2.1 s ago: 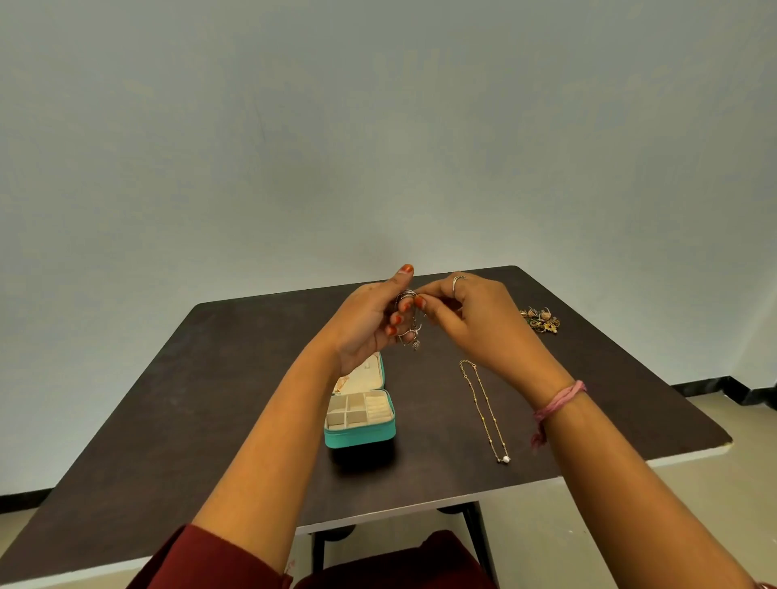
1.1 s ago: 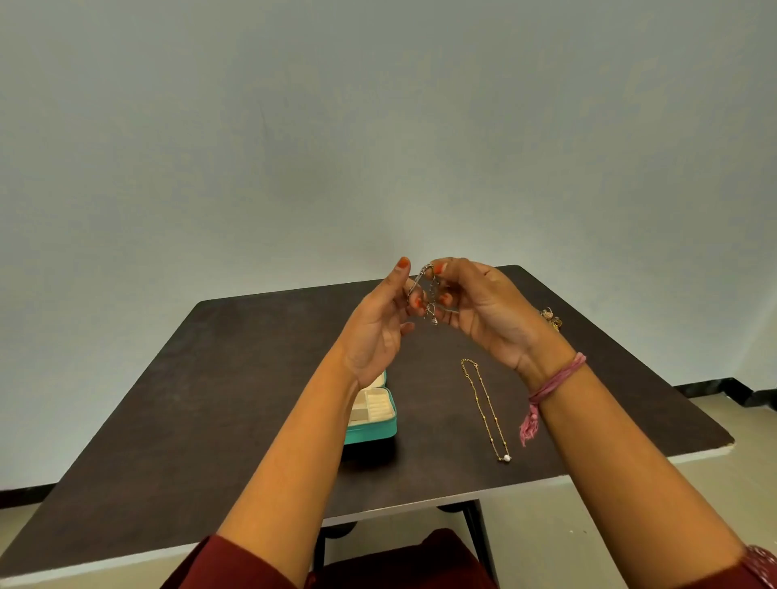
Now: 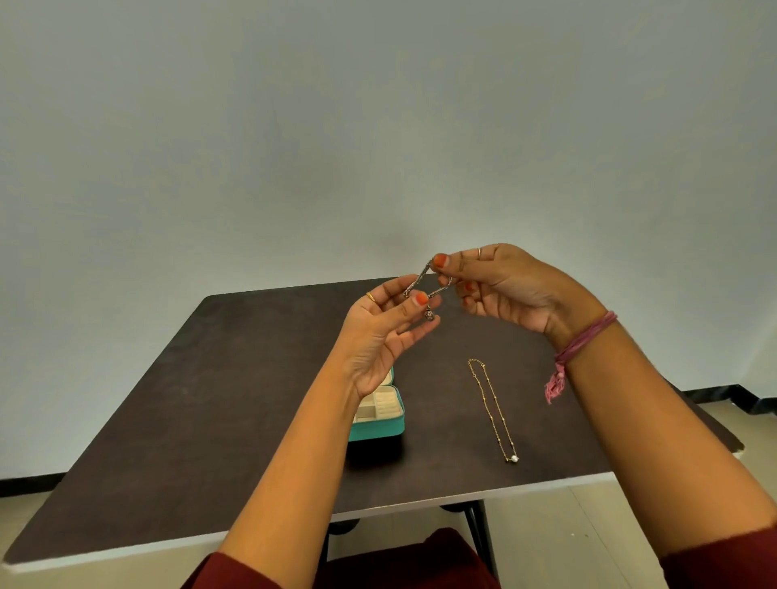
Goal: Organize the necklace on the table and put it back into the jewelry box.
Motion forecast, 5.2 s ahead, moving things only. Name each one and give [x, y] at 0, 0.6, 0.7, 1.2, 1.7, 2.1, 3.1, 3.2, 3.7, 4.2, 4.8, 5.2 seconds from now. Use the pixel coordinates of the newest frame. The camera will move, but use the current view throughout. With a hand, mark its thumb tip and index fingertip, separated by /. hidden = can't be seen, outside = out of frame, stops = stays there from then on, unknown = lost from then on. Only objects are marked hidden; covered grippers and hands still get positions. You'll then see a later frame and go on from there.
silver chain necklace: [430, 284] [400, 274] [395, 274] [372, 284] [362, 298] [359, 311] [360, 361] stops
left hand: [425, 303]/[422, 279] [398, 302]/[390, 278] [393, 302]/[385, 279] [375, 310]/[366, 287] [328, 344]/[327, 333] [327, 363]/[328, 380] [335, 371]/[338, 369] stops
right hand: [436, 262]/[428, 273] [398, 247]/[396, 255] [390, 246]/[390, 255] [362, 260]/[361, 264] [352, 269]/[355, 274] [351, 285]/[354, 289] [350, 341]/[354, 339] [348, 346]/[353, 346] [352, 339]/[357, 338] [354, 339]/[355, 329] [357, 343]/[359, 334] [358, 341]/[364, 326]

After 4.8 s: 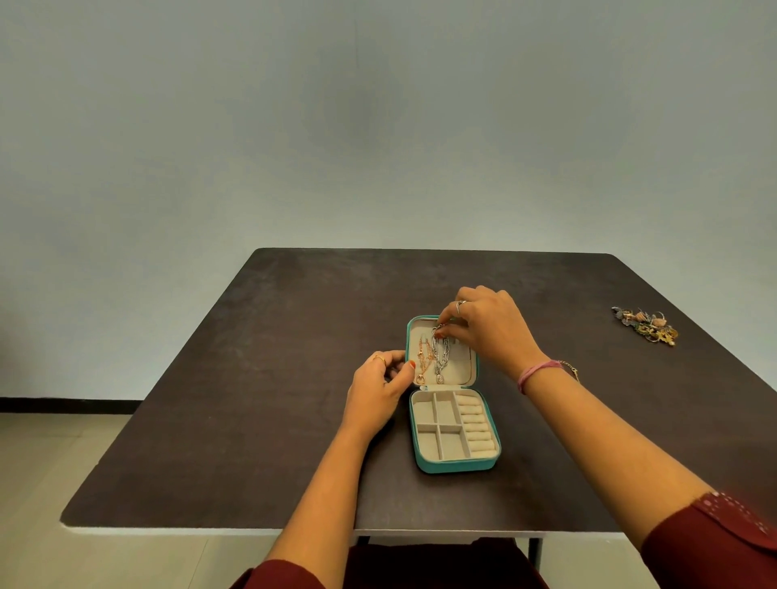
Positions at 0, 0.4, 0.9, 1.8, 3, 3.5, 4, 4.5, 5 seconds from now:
left hand: [414, 362]/[413, 354] [412, 361]/[411, 353] [412, 363]/[410, 350] [411, 364]/[412, 351] [407, 359]/[404, 348] [407, 359]/[404, 349] [405, 358]/[402, 348] [399, 355]/[407, 356] [395, 362]/[411, 361]
right hand: [439, 329]/[440, 319] [439, 327]/[449, 311] [440, 332]/[444, 313] [437, 336]/[438, 309] [447, 358]/[451, 341] [450, 356]/[452, 341] [442, 353]/[446, 344] [467, 354]/[470, 336] [472, 359]/[469, 342]

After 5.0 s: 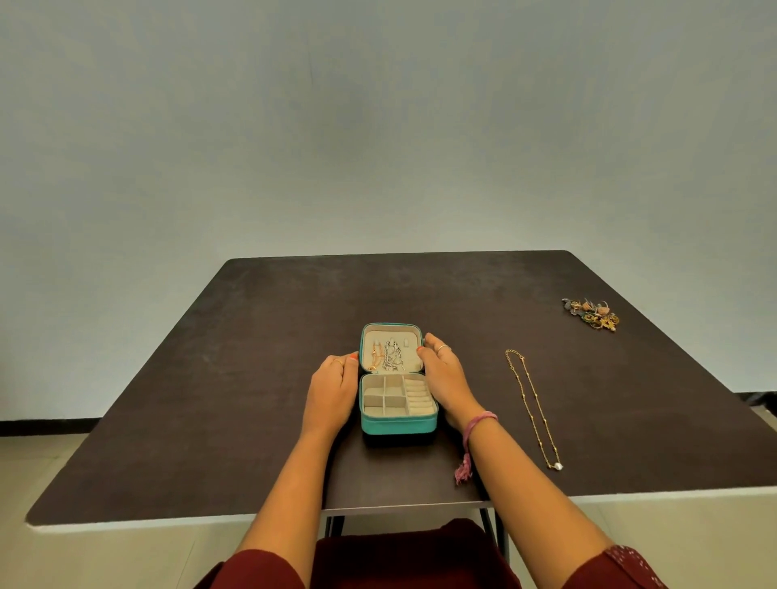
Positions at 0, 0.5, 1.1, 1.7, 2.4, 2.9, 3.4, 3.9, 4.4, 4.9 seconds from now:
gold beaded necklace with pearl: [533, 408] [533, 408] [533, 408] [535, 407] [532, 359] [511, 356] [501, 335] [477, 293] [511, 341] [517, 323]
left hand: [351, 356]/[367, 356] [345, 353]/[361, 352] [341, 350]/[357, 352] [336, 351]/[352, 352] [367, 307]/[381, 303] [485, 254]/[506, 263] [479, 250]/[508, 255] [441, 201]/[474, 201] [469, 230]/[498, 237] [482, 256]/[509, 284]
right hand: [423, 350]/[422, 335] [498, 331]/[490, 325] [513, 350]/[511, 347] [526, 343]/[518, 353] [531, 291]/[526, 297] [514, 244]/[505, 245] [509, 255]/[497, 247] [475, 318]/[463, 297] [485, 288]/[491, 312] [526, 249]/[500, 257]

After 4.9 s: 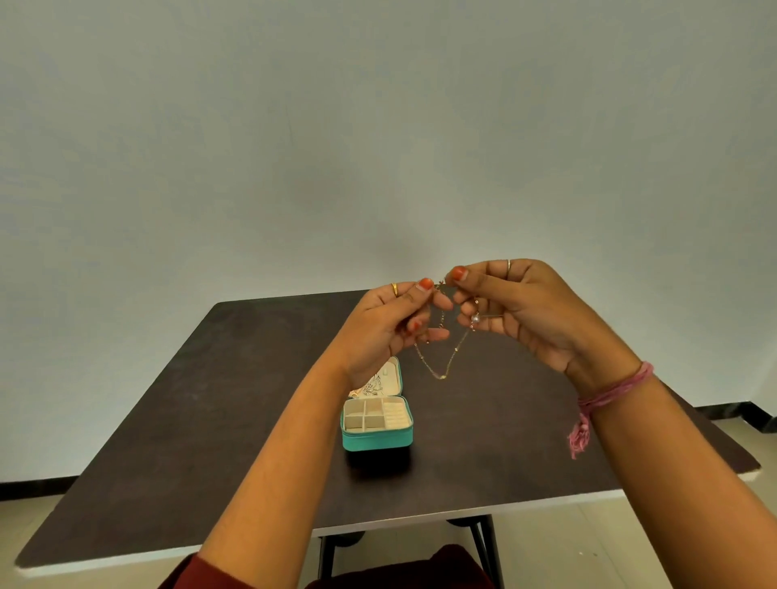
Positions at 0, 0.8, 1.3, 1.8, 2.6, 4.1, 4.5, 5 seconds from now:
gold beaded necklace with pearl: [443, 330] [408, 312] [421, 332] [421, 329] [410, 311] [406, 322] [392, 312] [396, 332]
left hand: [429, 284]/[452, 305] [373, 248]/[396, 242] [412, 289]/[431, 293] [417, 289]/[430, 308] [395, 283]/[431, 289] [393, 310]/[403, 303] [381, 311]/[383, 292] [315, 387]/[314, 383]
right hand: [457, 276]/[443, 283] [431, 341]/[424, 320] [430, 322]/[416, 297] [421, 302]/[417, 282] [422, 302]/[407, 279] [404, 294]/[395, 294] [388, 286]/[379, 282] [391, 307]/[386, 305]

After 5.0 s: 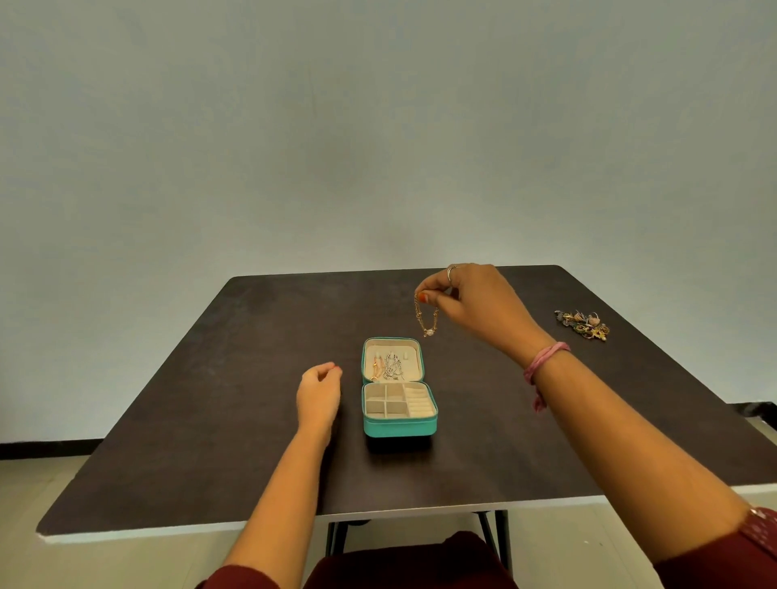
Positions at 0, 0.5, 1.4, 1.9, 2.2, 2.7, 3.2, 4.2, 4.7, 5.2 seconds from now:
gold beaded necklace with pearl: [426, 317] [412, 331] [414, 368] [414, 356] [413, 357] [414, 360] [414, 360] [415, 369] stops
left hand: [335, 369]/[333, 364] [371, 362]/[360, 387] [372, 362]/[368, 368] [371, 365]/[365, 367] [371, 366]/[366, 367] [371, 366]/[366, 369] [373, 368]/[367, 368] [374, 365]/[368, 374] [364, 363]/[366, 379] [356, 360]/[363, 381]
right hand: [422, 290]/[416, 288] [413, 306]/[406, 305] [410, 346]/[404, 338] [420, 354]/[418, 335] [417, 349]/[415, 332] [413, 339]/[415, 327] [410, 337]/[421, 319] [424, 332]/[429, 321] [437, 369]/[436, 353] [440, 370]/[435, 358]

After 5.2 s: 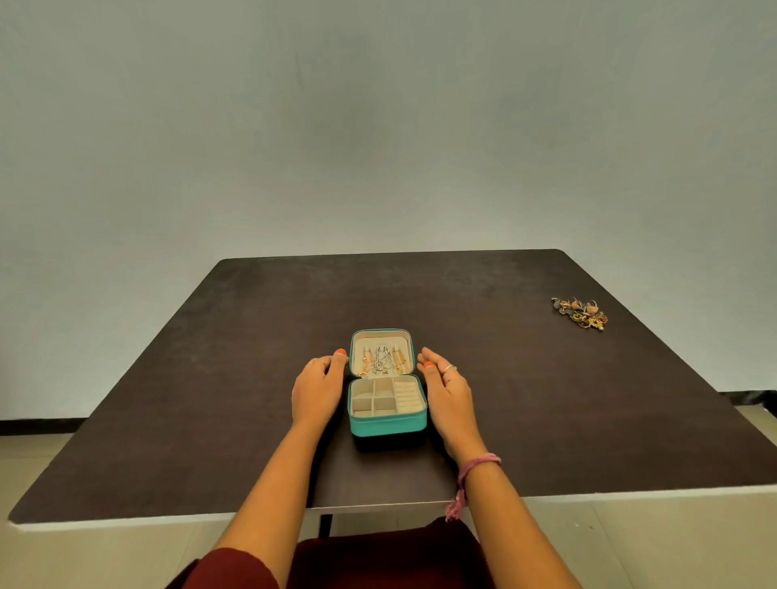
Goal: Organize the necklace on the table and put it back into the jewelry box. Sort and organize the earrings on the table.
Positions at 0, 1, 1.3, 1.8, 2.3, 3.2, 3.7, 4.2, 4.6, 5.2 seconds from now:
pile of earrings: [582, 313] [582, 313] [582, 313] [571, 307] [564, 311] [555, 381] stops
left hand: [339, 349]/[347, 371] [518, 351]/[503, 338] [524, 365]/[506, 343] [528, 363]/[507, 339] [528, 362]/[507, 340] [529, 361]/[519, 348] [519, 358]/[525, 359] [511, 357]/[515, 352] [510, 380]/[518, 371] [483, 425]/[491, 415]
right hand: [425, 361]/[421, 348] [582, 372]/[605, 337] [585, 340]/[615, 306] [560, 309]/[567, 287] [554, 315]/[550, 303] [540, 392]/[528, 357] [588, 385]/[583, 359] [607, 413]/[588, 401] [603, 416]/[583, 402] [600, 427]/[587, 411]

